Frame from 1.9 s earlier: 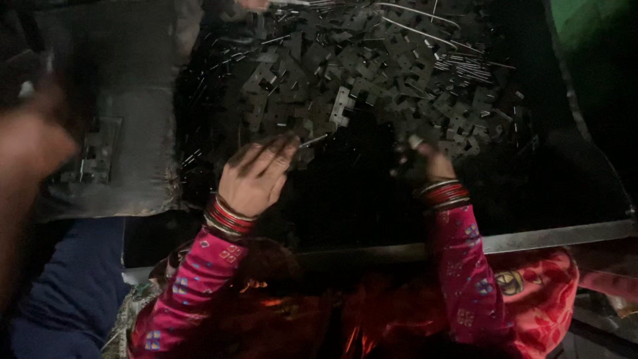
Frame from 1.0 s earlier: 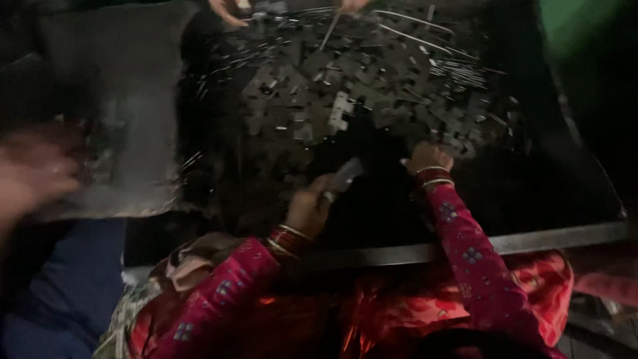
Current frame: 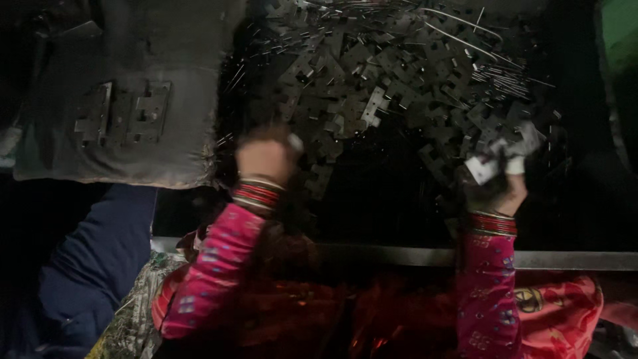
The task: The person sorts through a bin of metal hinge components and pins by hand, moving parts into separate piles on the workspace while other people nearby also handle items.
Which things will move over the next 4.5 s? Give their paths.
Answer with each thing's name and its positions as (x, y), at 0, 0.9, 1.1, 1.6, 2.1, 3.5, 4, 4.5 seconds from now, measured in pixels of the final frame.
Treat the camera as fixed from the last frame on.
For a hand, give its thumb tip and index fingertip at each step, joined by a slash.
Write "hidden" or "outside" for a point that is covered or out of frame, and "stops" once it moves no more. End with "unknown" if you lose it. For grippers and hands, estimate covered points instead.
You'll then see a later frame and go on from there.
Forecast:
notched metal hinge leaf: (495, 160) (351, 176) (355, 169) (402, 168) hidden hidden hidden hidden
notched metal hinge leaf: hidden (325, 155) (322, 158) (342, 157) hidden hidden hidden hidden
notched metal hinge leaf: hidden hidden hidden hidden hidden (353, 176) (423, 155) (362, 171)
left hand: (286, 149)/(275, 152) (315, 160)/(315, 151) (312, 159)/(312, 151) (336, 165)/(331, 147) (283, 144)/(272, 118) (312, 165)/(306, 156) (315, 156)/(309, 148) (339, 171)/(331, 168)
right hand: (505, 158)/(493, 152) (361, 185)/(360, 175) (368, 179)/(364, 168) (415, 154)/(403, 157) (414, 163)/(426, 154) (363, 179)/(360, 177) (439, 145)/(434, 139) (362, 176)/(355, 174)

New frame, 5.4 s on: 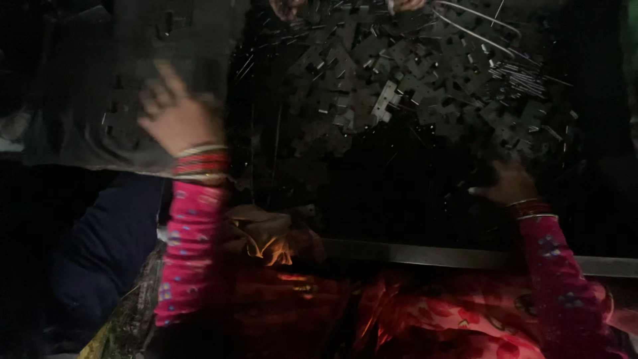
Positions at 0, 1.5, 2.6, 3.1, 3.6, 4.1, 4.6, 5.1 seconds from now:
notched metal hinge leaf: hidden (344, 143) (89, 93) hidden hidden hidden hidden hidden
notched metal hinge leaf: hidden hidden hidden (473, 179) (461, 175) (590, 204) (428, 147) (455, 174)
notched metal hinge leaf: hidden hidden hidden hidden hidden (340, 167) (339, 156) (339, 139)
left hand: (209, 98)/(157, 62) (335, 145)/(339, 131) (79, 101)/(63, 91) (306, 172)/(299, 165) (315, 176)/(314, 173) (333, 174)/(327, 163) (327, 152)/(333, 140) (329, 142)/(333, 130)
right hand: (471, 191)/(489, 159) (445, 166)/(430, 162) (457, 198)/(470, 181) (493, 179)/(492, 165) (477, 201)/(487, 188) (608, 211)/(603, 201) (409, 163)/(420, 160) (470, 161)/(445, 155)

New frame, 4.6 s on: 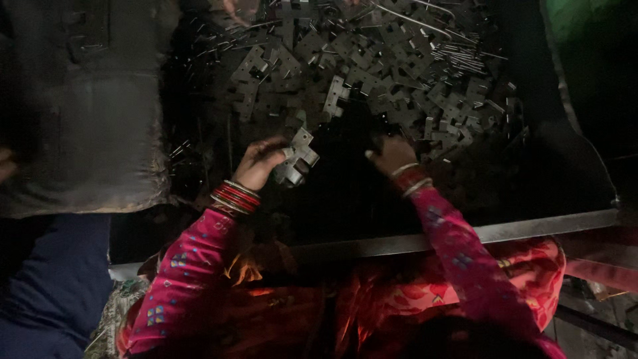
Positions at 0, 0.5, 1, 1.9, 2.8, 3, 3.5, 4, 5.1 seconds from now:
notched metal hinge leaf: (384, 135) (410, 158) (348, 175) (102, 125) (102, 125) (102, 125) (102, 125) hidden hidden
notched metal hinge leaf: (297, 157) (294, 140) (331, 167) (84, 124) (84, 124) (84, 124) (84, 124) hidden hidden
notched metal hinge leaf: hidden hidden hidden hidden (293, 161) (289, 156) (302, 161) (317, 152) (73, 137)
notched metal hinge leaf: hidden hidden hidden hidden (361, 152) (378, 136) (380, 162) (323, 150) (93, 137)
left hand: (283, 156)/(289, 142) (283, 145)/(285, 132) (325, 186)/(324, 169) (231, 146)/(227, 143) (292, 164)/(286, 152) (286, 162)/(284, 147) (296, 144)/(294, 129) (306, 175)/(296, 139) (314, 191)/(304, 179)
right hand: (368, 153)/(379, 148) (421, 144)/(398, 140) (352, 183)/(354, 167) (396, 182)/(395, 169) (368, 156)/(374, 156) (377, 154)/(383, 147) (386, 152)/(377, 152) (400, 170)/(421, 168) (432, 171)/(432, 158)

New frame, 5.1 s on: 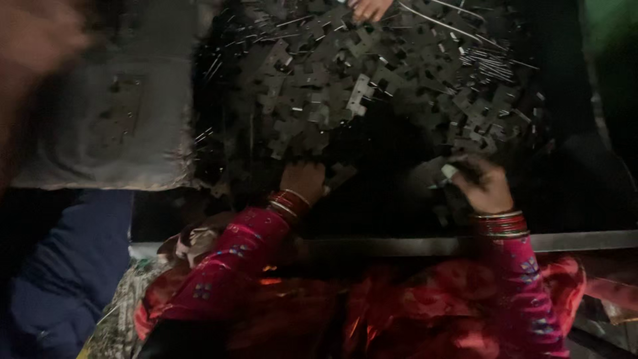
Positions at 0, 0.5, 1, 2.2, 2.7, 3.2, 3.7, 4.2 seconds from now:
notched metal hinge leaf: (337, 177) (338, 163) (319, 144) (75, 93) (74, 118) (74, 118) (74, 118) hidden
notched metal hinge leaf: (431, 175) (487, 143) (377, 142) (87, 96) (94, 118) (94, 118) (94, 118) hidden
notched metal hinge leaf: hidden hidden hidden hidden (422, 161) (379, 138) (387, 143) (375, 142)
notched metal hinge leaf: hidden hidden hidden hidden hidden (274, 129) (300, 126) (300, 135)
left hand: (326, 187)/(318, 174) (328, 178)/(325, 174) (305, 150)/(307, 138) (71, 112)/(68, 120) (297, 143)/(291, 125) (281, 141)/(278, 133) (287, 123)/(287, 115) (289, 136)/(290, 123)
right hand: (447, 175)/(448, 162) (493, 147)/(478, 128) (374, 151)/(383, 147) (392, 201)/(385, 171) (435, 164)/(435, 147) (368, 150)/(379, 140) (379, 156)/(383, 143) (374, 155)/(384, 143)

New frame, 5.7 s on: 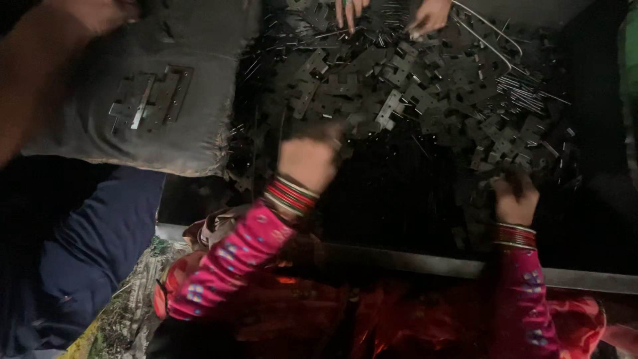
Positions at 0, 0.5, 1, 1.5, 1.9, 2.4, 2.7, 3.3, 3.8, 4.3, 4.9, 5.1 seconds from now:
notched metal hinge leaf: hidden (500, 183) (521, 193) (394, 165) (428, 156) (443, 190) (398, 185) (308, 118) (173, 107) hidden hidden hidden
notched metal hinge leaf: hidden hidden hidden hidden (333, 155) (331, 147) (349, 156) (296, 113) (158, 105) hidden hidden hidden
bent metal wire hook: hidden hidden hidden hidden hidden hidden hidden hidden hidden hidden (262, 99) (287, 107)
left hand: (328, 160)/(334, 144) (109, 95)/(95, 91) (334, 153)/(334, 138) (333, 158)/(343, 150) (344, 180)/(328, 153) (316, 141)/(300, 134) (335, 158)/(337, 148) (281, 115)/(282, 105) (247, 110)/(230, 102) (279, 158)/(252, 133) (267, 134)/(239, 124) (290, 145)/(288, 145)
right hand: (493, 180)/(498, 169) (497, 187)/(498, 177) (528, 203)/(523, 183) (392, 173)/(402, 167) (419, 163)/(432, 156) (461, 177)/(449, 173) (414, 179)/(398, 175) (416, 194)/(399, 177) (398, 203)/(395, 195) (410, 221)/(421, 210) (391, 226)/(400, 212) (394, 230)/(406, 217)

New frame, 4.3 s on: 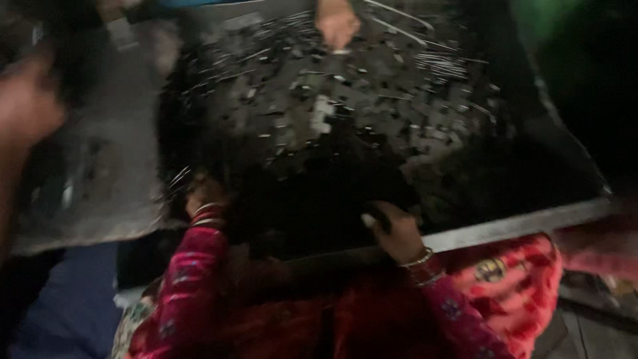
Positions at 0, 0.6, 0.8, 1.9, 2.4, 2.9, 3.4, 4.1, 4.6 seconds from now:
bent metal wire hook: hidden (197, 139) (223, 140) hidden (388, 192) (378, 148) (306, 155) (211, 189) hidden
left hand: (235, 190)/(200, 173) (213, 171)/(181, 170) (237, 176)/(237, 176) (430, 179)/(433, 174) (335, 214)/(362, 184) (359, 193)/(353, 171) (265, 255)/(253, 233) (237, 260)/(227, 257) (238, 259)/(233, 244)
right hand: (367, 217)/(375, 202) (352, 226)/(358, 209) (356, 230)/(364, 213) (560, 210)/(551, 194) (549, 204)/(536, 192) (520, 185)/(513, 183) (323, 190)/(318, 183) (231, 192)/(220, 185) (203, 213)/(179, 214)

